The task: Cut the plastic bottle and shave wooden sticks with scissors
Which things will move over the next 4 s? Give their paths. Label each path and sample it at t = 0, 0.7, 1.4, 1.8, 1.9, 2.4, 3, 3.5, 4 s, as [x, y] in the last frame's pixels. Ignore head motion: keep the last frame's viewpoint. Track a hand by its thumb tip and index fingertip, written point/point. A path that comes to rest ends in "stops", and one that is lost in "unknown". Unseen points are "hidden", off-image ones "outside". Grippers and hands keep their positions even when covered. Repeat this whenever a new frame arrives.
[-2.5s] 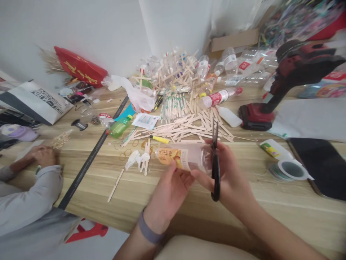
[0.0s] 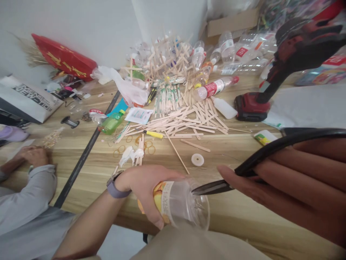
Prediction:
clear plastic bottle with orange label: [176, 204] [172, 198] [181, 173] [171, 167] [172, 167] [175, 164] [173, 164] [171, 172] [171, 172]
black scissors: hidden [237, 163] [244, 199] [233, 182] [232, 181] [237, 180] stops
red and black cordless drill: [281, 72] [281, 72] [281, 72] [281, 72] [281, 72] [280, 76] outside [343, 154] outside
left hand: [164, 242]/[194, 203] [164, 229]/[186, 197] [174, 184]/[183, 157] [161, 172]/[177, 159] [161, 172]/[178, 159] [164, 172]/[183, 152] [182, 172]/[181, 150] [185, 127]/[190, 116] [188, 134]/[190, 136]

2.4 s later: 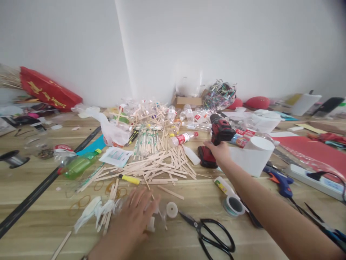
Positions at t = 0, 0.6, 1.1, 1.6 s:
clear plastic bottle with orange label: [149, 217] [148, 218] [146, 229] [146, 229]
red and black cordless drill: [217, 141] [241, 165] [238, 202] [243, 216]
left hand: [135, 232]/[158, 200] [157, 229]/[156, 199] [161, 181]/[164, 172] [163, 186]/[164, 187]
right hand: [209, 137]/[210, 138] [231, 143]/[232, 153] [233, 198]/[251, 242] [237, 212]/outside

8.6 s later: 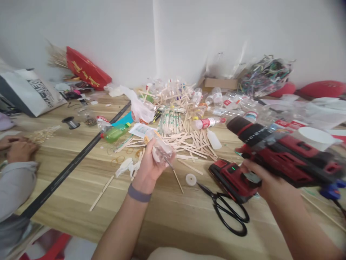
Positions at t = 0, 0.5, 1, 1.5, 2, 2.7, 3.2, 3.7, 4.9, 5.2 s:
clear plastic bottle with orange label: [161, 149] [168, 154] [165, 154] [174, 162] [171, 156] [163, 153] [164, 152] [160, 153] [161, 157] [164, 158]
red and black cordless drill: [265, 162] [247, 154] [235, 149] stops
metal drill bit: [170, 165] [179, 169] [183, 173] [186, 179] [186, 182] [178, 179] [180, 180] [181, 179] [180, 171] [178, 171]
left hand: [156, 138]/[162, 141] [164, 144]/[169, 148] [168, 148]/[167, 148] [181, 158]/[179, 159] [177, 152]/[173, 151] [167, 148]/[166, 149] [164, 148]/[170, 145] [164, 146]/[161, 146] [149, 144]/[159, 144] [153, 144]/[163, 145]

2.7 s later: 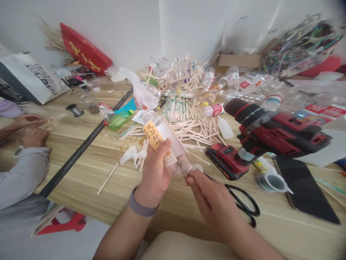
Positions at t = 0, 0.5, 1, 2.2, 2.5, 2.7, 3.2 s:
metal drill bit: [184, 171] [186, 174] [187, 171] [186, 163] [184, 163] [185, 164] [189, 167]
left hand: [172, 137]/[170, 138] [168, 138]/[175, 134] [168, 136]/[165, 135] [152, 133]/[163, 133] [156, 133]/[167, 134] [156, 134]/[168, 135] [163, 136]/[169, 136]
right hand: [188, 180]/[190, 190] [190, 181]/[191, 195] [190, 176]/[196, 190] [192, 174]/[191, 181] [189, 172]/[193, 188] [191, 172]/[193, 184] [193, 167]/[194, 191]

